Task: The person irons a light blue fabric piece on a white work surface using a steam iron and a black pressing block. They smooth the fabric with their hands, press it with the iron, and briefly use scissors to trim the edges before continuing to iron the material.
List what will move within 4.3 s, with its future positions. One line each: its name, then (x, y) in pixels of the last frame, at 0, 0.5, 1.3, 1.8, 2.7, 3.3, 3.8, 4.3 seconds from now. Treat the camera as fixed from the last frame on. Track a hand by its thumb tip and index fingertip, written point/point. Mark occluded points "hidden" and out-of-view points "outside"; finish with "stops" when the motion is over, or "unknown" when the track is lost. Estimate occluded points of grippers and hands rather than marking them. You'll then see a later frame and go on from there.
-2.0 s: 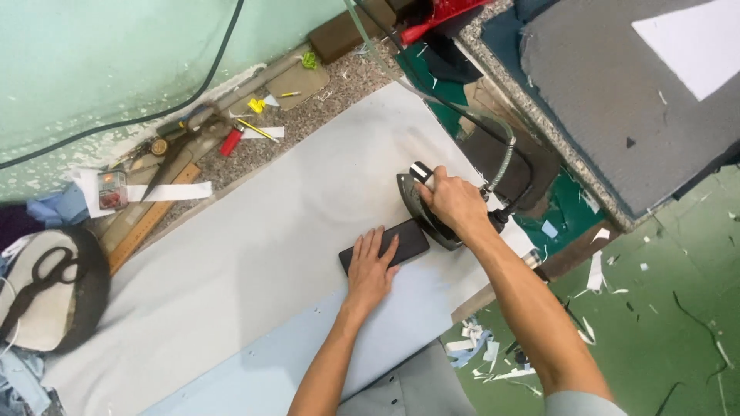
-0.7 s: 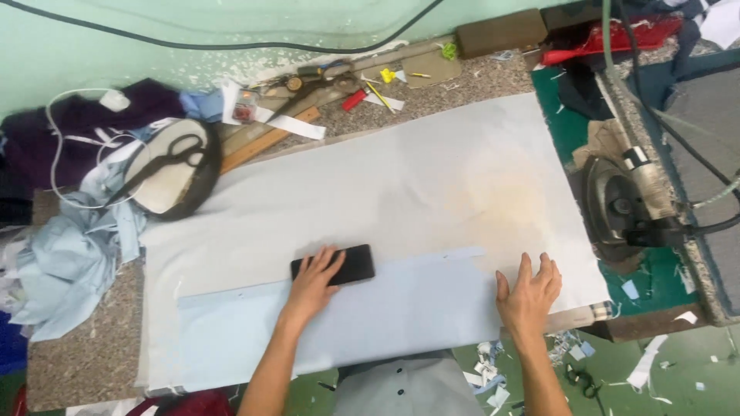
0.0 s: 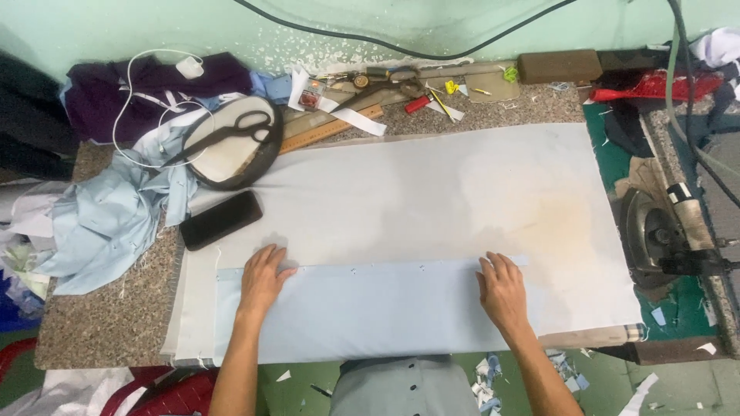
black pressing block: (221, 221) (221, 221) (221, 221) (221, 221) (221, 221) (221, 221) (221, 217) (238, 244)
light blue patterned fabric piece: (376, 310) (379, 326) (414, 186) (406, 243) (399, 248) stops
left hand: (293, 268)/(283, 250) (251, 320)/(244, 318) (260, 237)/(260, 217) (281, 320)/(275, 296) (384, 282)/(368, 258) (408, 296)/(397, 266) (229, 242)/(206, 223) (256, 253)/(240, 224)
right hand: (478, 272)/(482, 258) (507, 285)/(510, 279) (591, 223)/(589, 213) (524, 300)/(529, 283) (471, 306)/(464, 290) (426, 294)/(425, 275) (414, 291)/(415, 272) (415, 301)/(421, 285)

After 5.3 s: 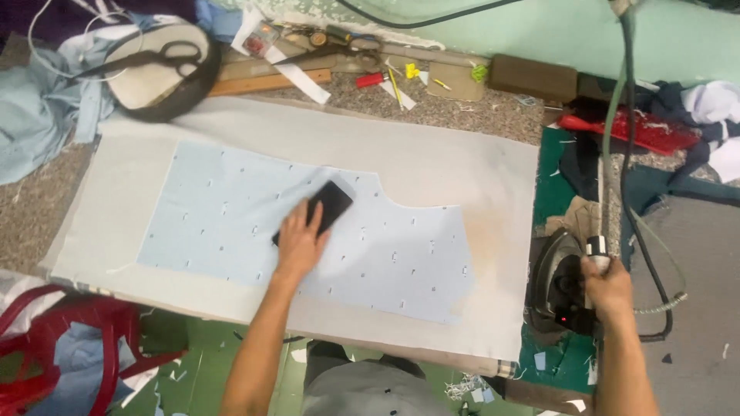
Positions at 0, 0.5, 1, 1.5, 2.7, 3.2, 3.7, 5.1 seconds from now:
steam iron: (564, 287) (389, 284) (193, 271) (184, 268) (158, 256) (148, 258) (221, 261) (354, 296)
black pressing block: (313, 215) (234, 178) (234, 178) (234, 178) (263, 193) (208, 315) (142, 249) (166, 249)
left hand: (329, 231)/(321, 204) (307, 258)/(306, 230) (100, 271)/(75, 263) (138, 262)/(118, 241) (292, 199)/(275, 178) (216, 329)/(220, 302) (159, 261)/(145, 233) (473, 331)/(444, 298)
right hand: (587, 261)/(594, 262) (378, 280)/(388, 255) (161, 273)/(167, 248) (148, 271)/(170, 247) (102, 262)/(123, 244) (95, 263)/(119, 247) (186, 281)/(202, 255) (325, 311)/(341, 290)

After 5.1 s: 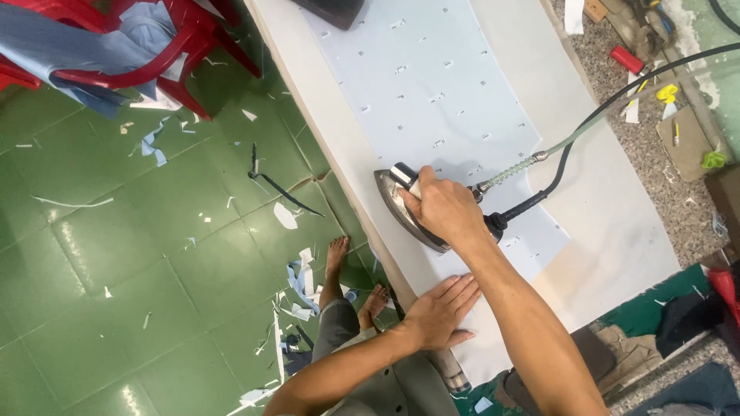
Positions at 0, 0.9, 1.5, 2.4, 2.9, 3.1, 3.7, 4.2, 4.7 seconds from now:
steam iron: (421, 209) (455, 269) (468, 261) (504, 289) (518, 301) (506, 290) (453, 109) outside outside
black pressing block: (333, 8) (333, 8) (333, 8) (449, 231) (458, 240) (458, 228) outside outside outside
left hand: (474, 335)/(481, 289) (473, 375)/(485, 352) (336, 95)/(343, 60) (423, 245)/(459, 238) (434, 257)/(469, 247) (434, 244)/(466, 237) outside (287, 6)/outside outside
right hand: (401, 192)/(427, 191) (438, 252)/(462, 251) (442, 265)/(463, 257) (520, 275)/(517, 301) (489, 340)/(524, 328) (499, 330)/(534, 319) (443, 104)/(471, 102) outside outside

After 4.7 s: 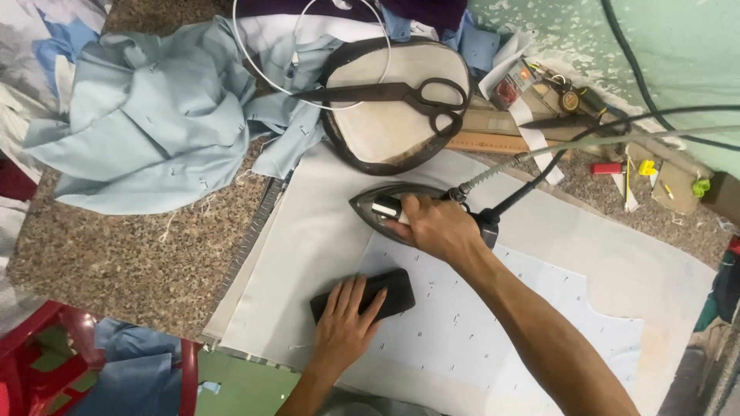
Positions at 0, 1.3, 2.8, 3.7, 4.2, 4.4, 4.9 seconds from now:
steam iron: (407, 214) (684, 398) (429, 266) (625, 329) (699, 393) (706, 385) (701, 348)
black pressing block: (363, 299) (557, 386) (344, 323) (477, 251) (570, 302) (581, 318) (593, 364)
left hand: (381, 319)/(384, 291) outside/(604, 411) (374, 335)/(358, 317) (489, 285)/(524, 256) (589, 338)/(621, 314) (604, 354)/(633, 329) (613, 395)/(644, 377)
right hand: (387, 225)/(414, 207) (690, 385)/(694, 388) (407, 263)/(427, 242) (633, 310)/(633, 317) (706, 377)/(705, 382) (713, 371)/(712, 373) (711, 328)/(707, 331)

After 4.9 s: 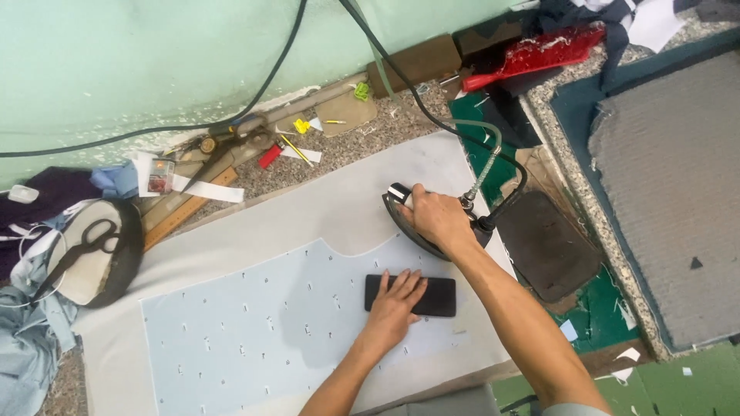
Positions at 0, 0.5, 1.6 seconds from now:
steam iron: (421, 223) (418, 218) (329, 341)
black pressing block: (410, 295) (420, 293) (194, 394)
left hand: (417, 317)/(425, 280) (429, 313)/(435, 280) (213, 408)/(194, 373)
right hand: (398, 205)/(422, 203) (392, 201)/(416, 197) (301, 331)/(329, 321)

